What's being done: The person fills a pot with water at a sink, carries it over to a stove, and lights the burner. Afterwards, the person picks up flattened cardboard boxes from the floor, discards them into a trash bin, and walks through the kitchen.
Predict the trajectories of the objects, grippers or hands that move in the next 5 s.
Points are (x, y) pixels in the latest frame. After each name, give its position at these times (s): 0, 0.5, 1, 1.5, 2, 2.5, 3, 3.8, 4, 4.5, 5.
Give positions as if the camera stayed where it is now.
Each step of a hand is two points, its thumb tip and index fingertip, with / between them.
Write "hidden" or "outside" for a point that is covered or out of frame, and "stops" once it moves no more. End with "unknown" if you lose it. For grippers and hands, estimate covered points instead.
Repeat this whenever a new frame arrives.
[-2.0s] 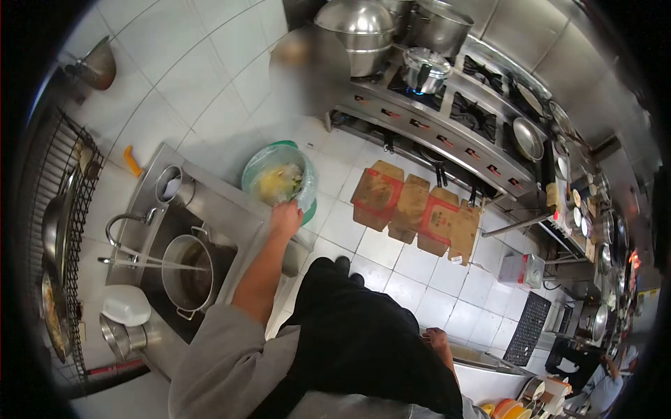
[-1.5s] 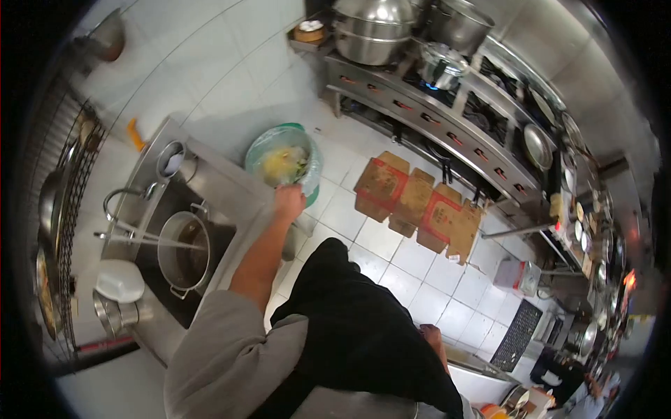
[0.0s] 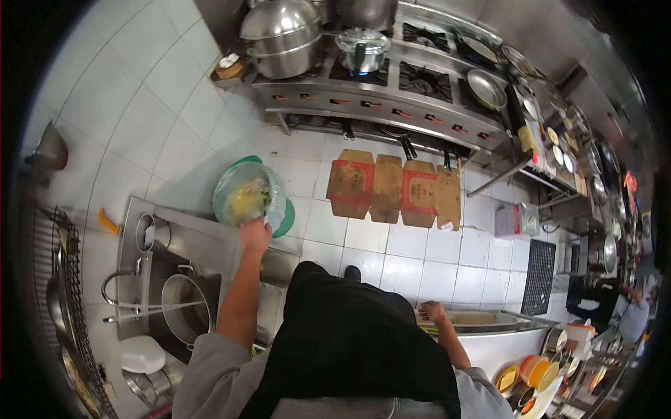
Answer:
left hand: (266, 226)/(261, 224) (266, 226)/(263, 226) (260, 229)/(256, 225) (251, 299)/(249, 293) (272, 297)/(274, 288) (292, 294)/(292, 286) (309, 291)/(311, 281) (313, 280)/(316, 279) (306, 282)/(308, 279) (301, 286)/(302, 282) (296, 292)/(297, 290)
right hand: (423, 303)/(420, 305) (425, 303)/(423, 304) (411, 279)/(410, 282) (377, 254)/(377, 259) (356, 275)/(356, 274) (395, 311)/(396, 310) (394, 323)/(394, 322) (391, 306)/(391, 309) (391, 311)/(390, 315) (392, 312)/(393, 309) (386, 304)/(388, 308)

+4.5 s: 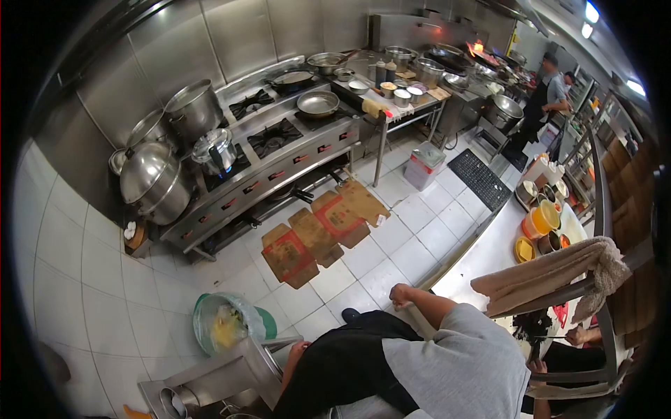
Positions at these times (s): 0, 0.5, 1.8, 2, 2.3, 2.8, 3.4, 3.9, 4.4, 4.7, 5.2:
large aluminum pot with two handles: outside outside outside outside outside outside outside outside outside outside (190, 354)
left hand: (312, 346)/(311, 344) (313, 353)/(313, 352) (290, 381)/(290, 376) outside outside outside outside outside outside outside outside/(174, 417)
right hand: (396, 306)/(395, 304) (387, 305)/(391, 306) (357, 292)/(359, 294) (331, 296)/(332, 299) (239, 359)/(242, 359) outside outside (231, 412)/(232, 401) (217, 415)/(222, 411) (191, 403)/(196, 399) (192, 273)/(193, 280)

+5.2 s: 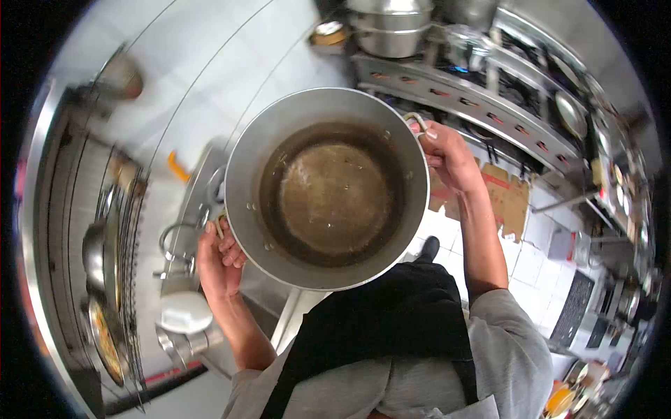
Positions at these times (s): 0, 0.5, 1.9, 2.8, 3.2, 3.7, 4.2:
large aluminum pot with two handles: (327, 190) (513, 134) (526, 37) (513, 33) (527, 25) (525, 32) (525, 32)
left hand: (208, 224)/(225, 225) (462, 86)/(466, 98) (526, 19)/(526, 22) (512, 7)/(511, 9) (541, 52)/(539, 56) (521, 131)/(518, 134) (521, 148)/(517, 151)
right hand: (429, 131)/(415, 135) (583, 139)/(575, 140) (550, 22)/(554, 33) (543, 28)/(542, 29) (568, 34)/(566, 34) (608, 168)/(607, 172) (603, 183)/(604, 180)

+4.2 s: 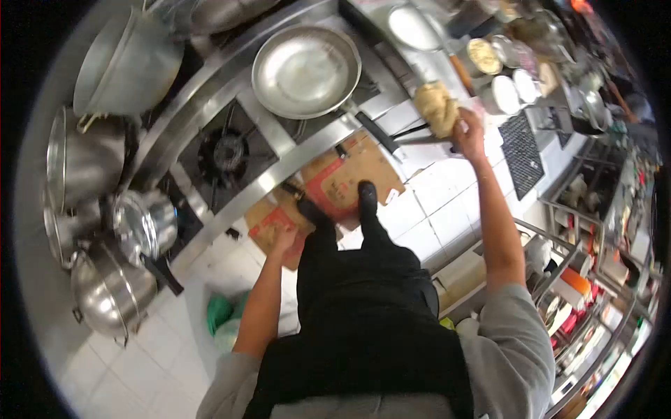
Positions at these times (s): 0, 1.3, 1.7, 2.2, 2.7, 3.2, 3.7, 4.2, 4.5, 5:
red long-neck lighter: hidden (382, 116) (179, 95) (253, 145) (343, 210) (392, 234) stops
left hand: (298, 225)/(298, 229) (301, 196)/(305, 194) (299, 226)/(301, 226) (295, 219)/(299, 219) (279, 181)/(281, 176) (292, 173)/(289, 169) stops
right hand: (460, 124)/(460, 113) (408, 140)/(402, 123) (182, 94)/(197, 101) (188, 100)/(192, 101) (361, 221)/(357, 222) (406, 245)/(403, 244) stops

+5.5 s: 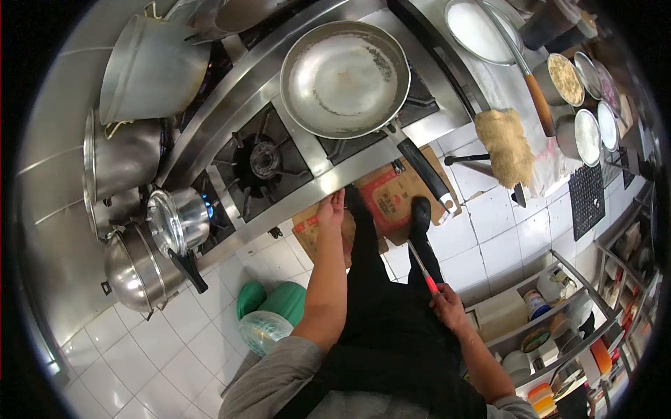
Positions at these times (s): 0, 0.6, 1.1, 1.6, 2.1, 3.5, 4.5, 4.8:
red long-neck lighter: (428, 278) (428, 278) (428, 278) (428, 279) (427, 280) (428, 280) (529, 139) (542, 157)
left hand: (329, 190)/(329, 184) (328, 187)/(328, 182) (326, 186)/(329, 182) (325, 186)/(330, 182) (326, 186)/(329, 181) (325, 187)/(327, 182) (301, 272)/(309, 273) (269, 267)/(273, 267)
right hand: (437, 292)/(433, 291) (436, 293)/(433, 292) (437, 292)/(433, 291) (437, 292)/(433, 291) (436, 295)/(432, 293) (436, 294)/(432, 293) (533, 160)/(536, 141) (523, 249)/(537, 238)

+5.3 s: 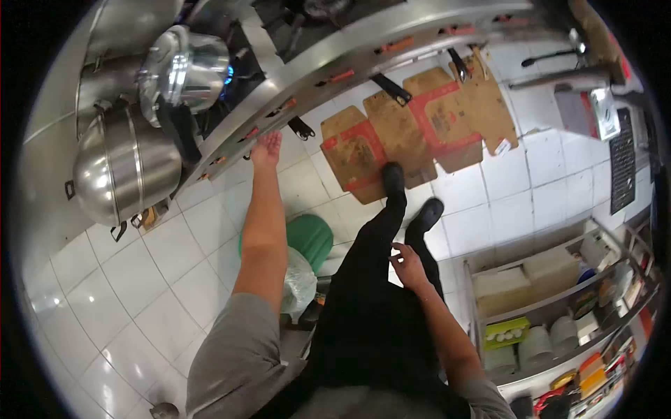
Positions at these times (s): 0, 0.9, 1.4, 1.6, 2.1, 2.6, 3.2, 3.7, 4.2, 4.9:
left hand: (260, 134)/(268, 132) (251, 127)/(256, 125) stops
right hand: (396, 259)/(397, 246) (387, 273)/(390, 266) stops

